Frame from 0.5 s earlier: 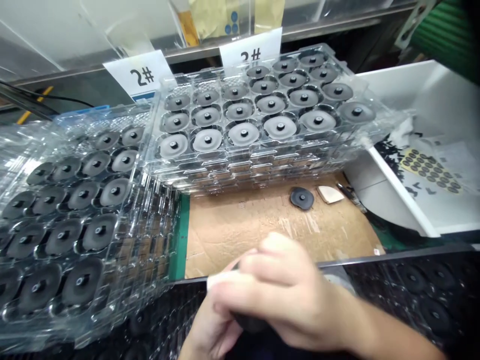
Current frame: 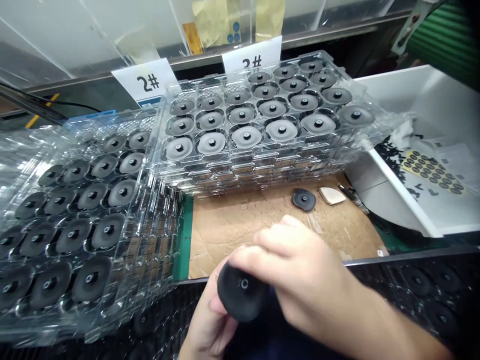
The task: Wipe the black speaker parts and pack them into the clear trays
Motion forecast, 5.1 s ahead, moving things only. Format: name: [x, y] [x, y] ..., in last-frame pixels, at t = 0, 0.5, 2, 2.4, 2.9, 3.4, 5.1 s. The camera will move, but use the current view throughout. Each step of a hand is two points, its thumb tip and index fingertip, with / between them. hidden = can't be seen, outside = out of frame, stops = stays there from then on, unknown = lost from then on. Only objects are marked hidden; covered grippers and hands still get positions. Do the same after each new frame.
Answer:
black oval speaker part: hidden hidden hidden [238, 291] [244, 279] [240, 266] [234, 261]
cream wedge-shaped sponge: hidden hidden [225, 279] [269, 264] [266, 272] [260, 289] [232, 289]
right hand: [242, 281]/[223, 285] [235, 265]/[210, 267] [254, 268]/[230, 280] [274, 255]/[264, 254] [265, 270]/[240, 275] [270, 271]/[255, 266] [243, 280]/[224, 272]

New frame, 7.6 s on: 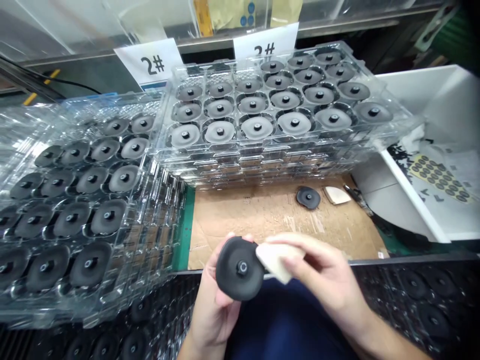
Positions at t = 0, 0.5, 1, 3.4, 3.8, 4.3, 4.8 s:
black oval speaker part: [240, 268] [251, 287] hidden hidden outside outside hidden
cream wedge-shaped sponge: [278, 260] [233, 251] [224, 311] [248, 236] stops
left hand: [243, 287]/[232, 242] [253, 285]/[249, 246] [250, 280]/[258, 267] unknown
right hand: [284, 260]/[272, 249] [249, 271]/[230, 256] [251, 345]/[219, 341] unknown

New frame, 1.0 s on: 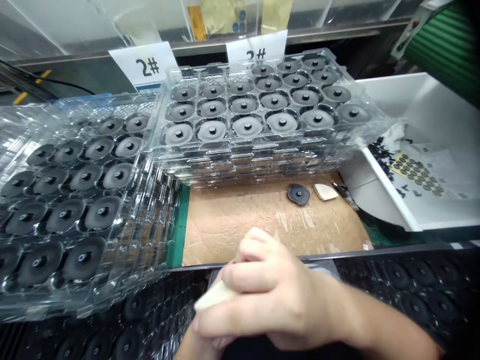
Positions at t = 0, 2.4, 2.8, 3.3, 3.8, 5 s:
cream wedge-shaped sponge: [215, 297] [242, 232] stops

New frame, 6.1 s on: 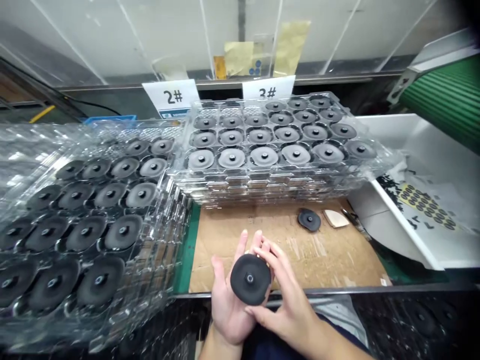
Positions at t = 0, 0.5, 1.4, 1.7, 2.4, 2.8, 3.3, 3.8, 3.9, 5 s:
cream wedge-shaped sponge: [251, 257] [251, 257] [251, 257] [249, 257] [256, 278] [265, 306] [279, 261] [274, 242] [286, 234] [268, 244]
black oval speaker part: [251, 279] [232, 273] [231, 310] [219, 274] [247, 272] [264, 284] [288, 291] [282, 287] [281, 286] [240, 266]
left hand: [217, 254]/[244, 233] [207, 260]/[227, 240] [210, 311]/[240, 278] [208, 279]/[216, 257] [246, 280]/[242, 251] [267, 289]/[258, 256] [289, 290]/[273, 253] unknown
right hand: [250, 304]/[257, 253] [225, 299]/[236, 252] [247, 344]/[226, 272] [248, 262]/[244, 248] [259, 298]/[241, 286] [278, 303]/[259, 289] [316, 293]/[294, 286] [300, 254]/[280, 246] [289, 233]/[277, 225] [269, 249]/[264, 241]

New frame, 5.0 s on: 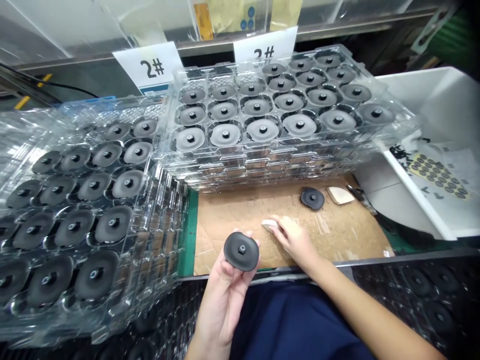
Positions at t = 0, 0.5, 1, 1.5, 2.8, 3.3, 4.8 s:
cream wedge-shaped sponge: [270, 225] [263, 245] [277, 299] [263, 255] [294, 233] [294, 261] hidden
black oval speaker part: [241, 250] [250, 254] [248, 263] [251, 279] [249, 257] [252, 260] hidden
left hand: [225, 256]/[229, 231] [241, 261]/[240, 235] [248, 283]/[240, 240] [264, 285]/[249, 239] [236, 272]/[230, 234] [252, 285]/[232, 237] [259, 284]/[251, 250]
right hand: [271, 230]/[266, 222] [273, 249]/[257, 234] [259, 283]/[236, 279] [276, 279]/[249, 260] [291, 233]/[281, 227] [293, 263]/[280, 253] [276, 291]/[247, 274]

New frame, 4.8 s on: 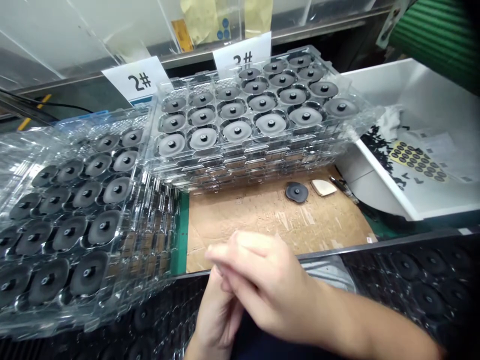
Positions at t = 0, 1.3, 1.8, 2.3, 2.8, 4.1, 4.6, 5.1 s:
cream wedge-shaped sponge: hidden [207, 267] [247, 235] [249, 255] [253, 308] [281, 267] [265, 217] [265, 222]
black oval speaker part: hidden [238, 280] [220, 268] [241, 293] hidden [235, 300] [231, 217] [228, 219]
left hand: [233, 270]/[230, 242] [225, 281]/[249, 259] [199, 282]/[219, 246] [227, 278]/[239, 255] unknown
right hand: [234, 270]/[213, 258] [232, 263]/[215, 264] [253, 234]/[244, 231] [240, 265]/[226, 272] [267, 325]/[239, 323] [282, 262]/[269, 248] [265, 215]/[260, 210] [267, 218]/[260, 215]

